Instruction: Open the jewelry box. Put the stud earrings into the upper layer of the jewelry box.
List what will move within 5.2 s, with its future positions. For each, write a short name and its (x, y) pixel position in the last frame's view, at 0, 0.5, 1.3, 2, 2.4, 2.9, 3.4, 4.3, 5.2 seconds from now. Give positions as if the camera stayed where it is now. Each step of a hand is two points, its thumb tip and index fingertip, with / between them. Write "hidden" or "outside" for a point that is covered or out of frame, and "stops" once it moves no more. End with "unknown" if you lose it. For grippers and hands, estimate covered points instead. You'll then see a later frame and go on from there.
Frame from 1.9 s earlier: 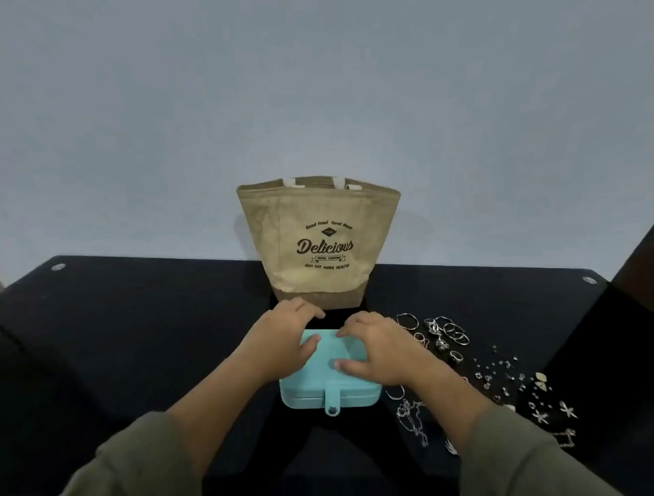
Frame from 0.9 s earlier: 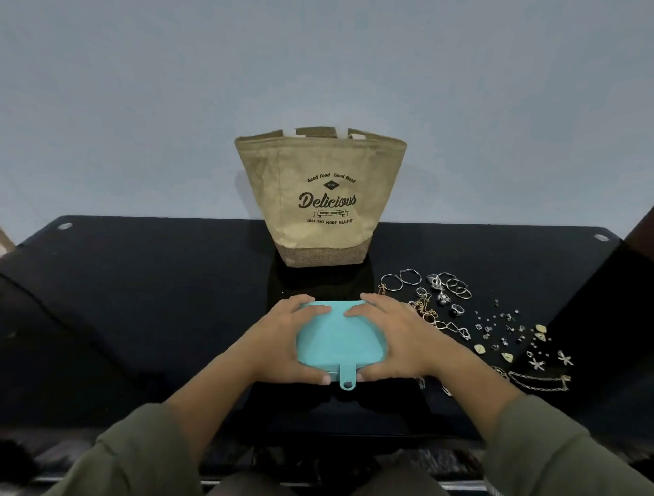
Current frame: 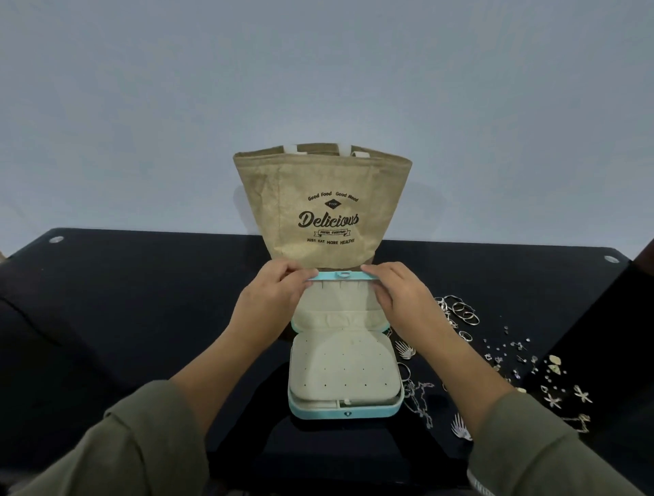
gold triangular stud earring: (521, 391) (521, 391) (521, 391) (521, 391) (521, 391) (521, 391) (521, 391) (510, 370) (470, 335)
left hand: (305, 283)/(309, 268) (302, 285)/(313, 278) (303, 316)/(306, 318) (303, 312)/(298, 306) (353, 323)/(350, 307) (477, 367)/(479, 348) (522, 386)/(525, 371) (509, 366)/(507, 369) (467, 333)/(476, 332)
right hand: (376, 285)/(366, 265) (367, 312)/(361, 295) (384, 317)/(391, 325) (377, 317)/(376, 323) (384, 325)/(380, 318) (512, 363)/(501, 358) (546, 392)/(536, 384) (526, 356)/(519, 350) (472, 328)/(473, 332)

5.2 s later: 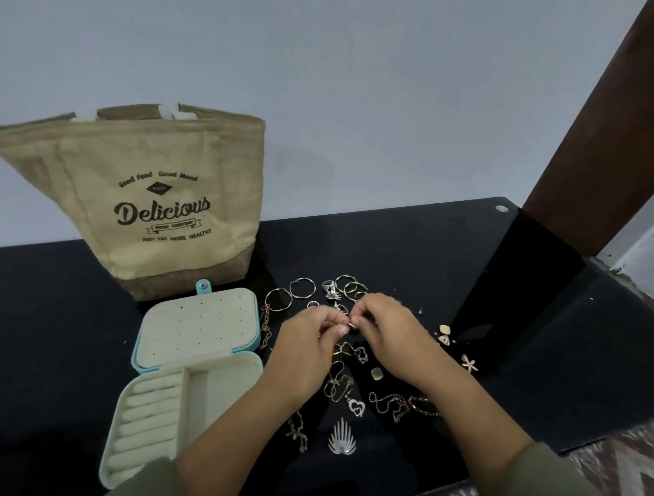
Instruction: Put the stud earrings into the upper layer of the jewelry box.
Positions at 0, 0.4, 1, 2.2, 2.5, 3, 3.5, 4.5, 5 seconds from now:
turquoise jewelry box: (188, 388) (188, 388) (188, 388) (173, 389) (170, 390) (162, 391) (148, 405) (130, 431) (128, 432)
gold triangular stud earring: (349, 325) (238, 325) (145, 333) (131, 308) (130, 311) (129, 311) (122, 332) hidden hidden
left hand: (344, 324)/(352, 322) (237, 326)/(237, 328) (135, 333)/(132, 325) (124, 305)/(100, 301) (123, 309)/(96, 302) (125, 305)/(93, 303) (110, 336)/(106, 327) (98, 400)/(96, 401) (95, 404)/(98, 403)
right hand: (352, 317)/(352, 322) (230, 328)/(236, 338) (169, 326)/(167, 331) (160, 291)/(156, 299) (158, 294)/(156, 301) (155, 295)/(153, 304) (118, 297)/(119, 304) (99, 385)/(106, 396) (101, 392)/(104, 405)

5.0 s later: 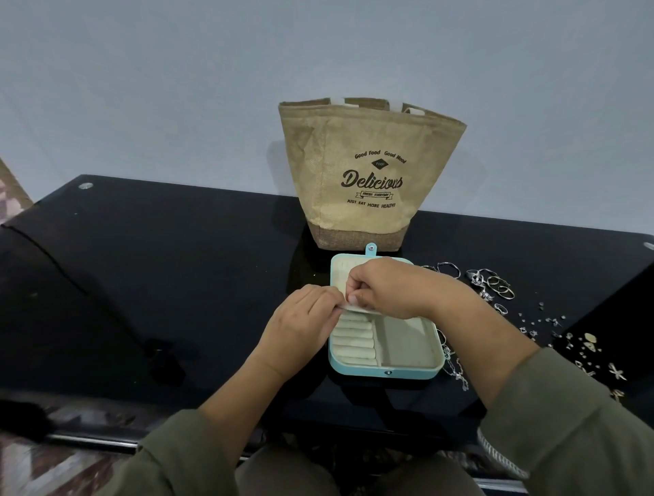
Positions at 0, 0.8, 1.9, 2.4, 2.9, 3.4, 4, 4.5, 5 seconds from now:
right hand: (351, 296)/(352, 304) (349, 295)/(352, 302) (350, 288)/(345, 294) (349, 291)/(347, 296) (356, 290)/(357, 294) (348, 298)/(347, 298) (349, 298)/(348, 299) (349, 300)/(350, 301) (362, 286)/(356, 287)

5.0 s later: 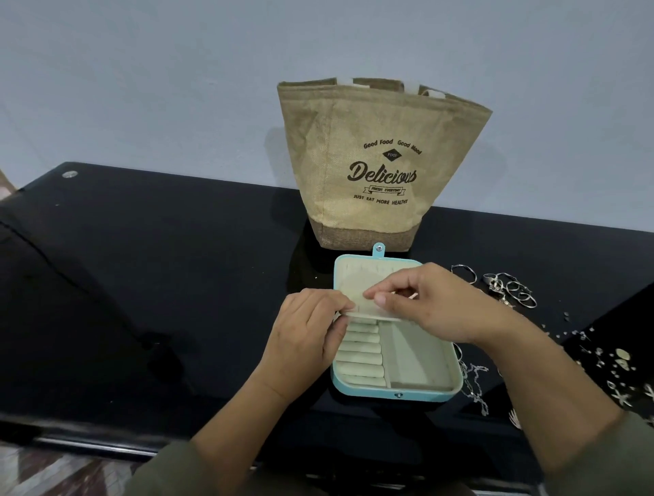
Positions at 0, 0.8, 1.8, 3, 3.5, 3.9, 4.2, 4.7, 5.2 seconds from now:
gold triangular stud earring: (622, 364) (622, 364) (622, 364) (622, 364) (622, 364) (622, 364) (622, 364) (622, 364) (600, 339)
left hand: (344, 310)/(348, 302) (348, 307)/(351, 303) (351, 305)/(351, 302) (340, 254)/(338, 252) (489, 308)/(492, 301) (565, 344)/(576, 336) (558, 348)/(566, 340) (639, 353)/(644, 344) (614, 342)/(632, 338)
right hand: (371, 298)/(363, 299) (370, 316)/(363, 312) (364, 308)/(369, 309) (399, 254)/(389, 237) (492, 305)/(485, 302) (599, 350)/(587, 345) (637, 372)/(620, 358) (653, 368)/(645, 352) (643, 348)/(643, 357)

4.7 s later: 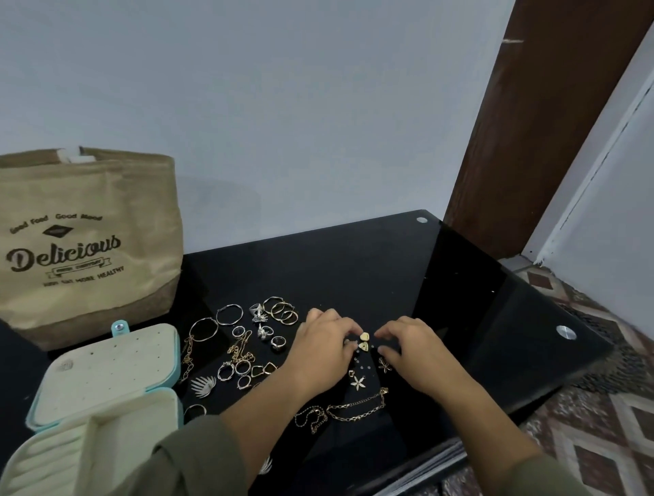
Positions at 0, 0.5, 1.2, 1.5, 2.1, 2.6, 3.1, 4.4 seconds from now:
gold triangular stud earring: (363, 346) (339, 333) (351, 324) (340, 326) (309, 337) (269, 347) (116, 363) (80, 352)
left hand: (360, 336)/(365, 325) (343, 334)/(355, 324) (350, 325)/(349, 312) (342, 324)/(341, 322) (308, 334)/(310, 330) (266, 346)/(265, 342) (112, 364)/(110, 360) (74, 343)/(60, 327)
right hand: (376, 343)/(372, 330) (360, 331)/(361, 339) (345, 322)/(345, 328) (364, 319)/(363, 325) (353, 342)/(355, 343) (362, 342)/(367, 345) (157, 345)/(159, 347) (86, 324)/(83, 333)

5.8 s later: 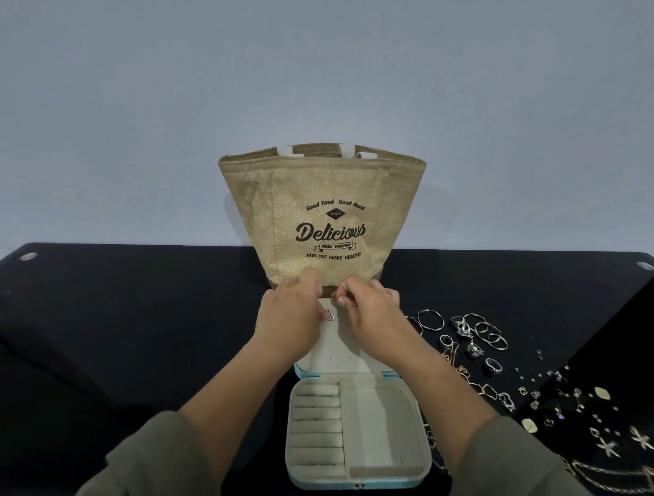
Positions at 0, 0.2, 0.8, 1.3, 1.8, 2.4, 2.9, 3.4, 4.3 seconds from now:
turquoise jewelry box: (355, 401) (355, 401) (353, 418) (350, 429) (350, 428) (352, 426) stops
left hand: (323, 301)/(318, 290) (331, 302)/(316, 285) (327, 364)/(309, 363) (323, 385)/(308, 389) (323, 386)/(310, 389) (324, 395)/(313, 391) (324, 393)/(313, 390) (324, 390)/(321, 381) (329, 381)/(326, 372)
right hand: (344, 294)/(338, 301) (344, 293)/(339, 300) (337, 324)/(340, 333) (329, 373)/(330, 380) (333, 378)/(331, 386) (328, 402)/(335, 393) (334, 389)/(332, 395) (349, 378)/(337, 394) (336, 397)/(338, 387)

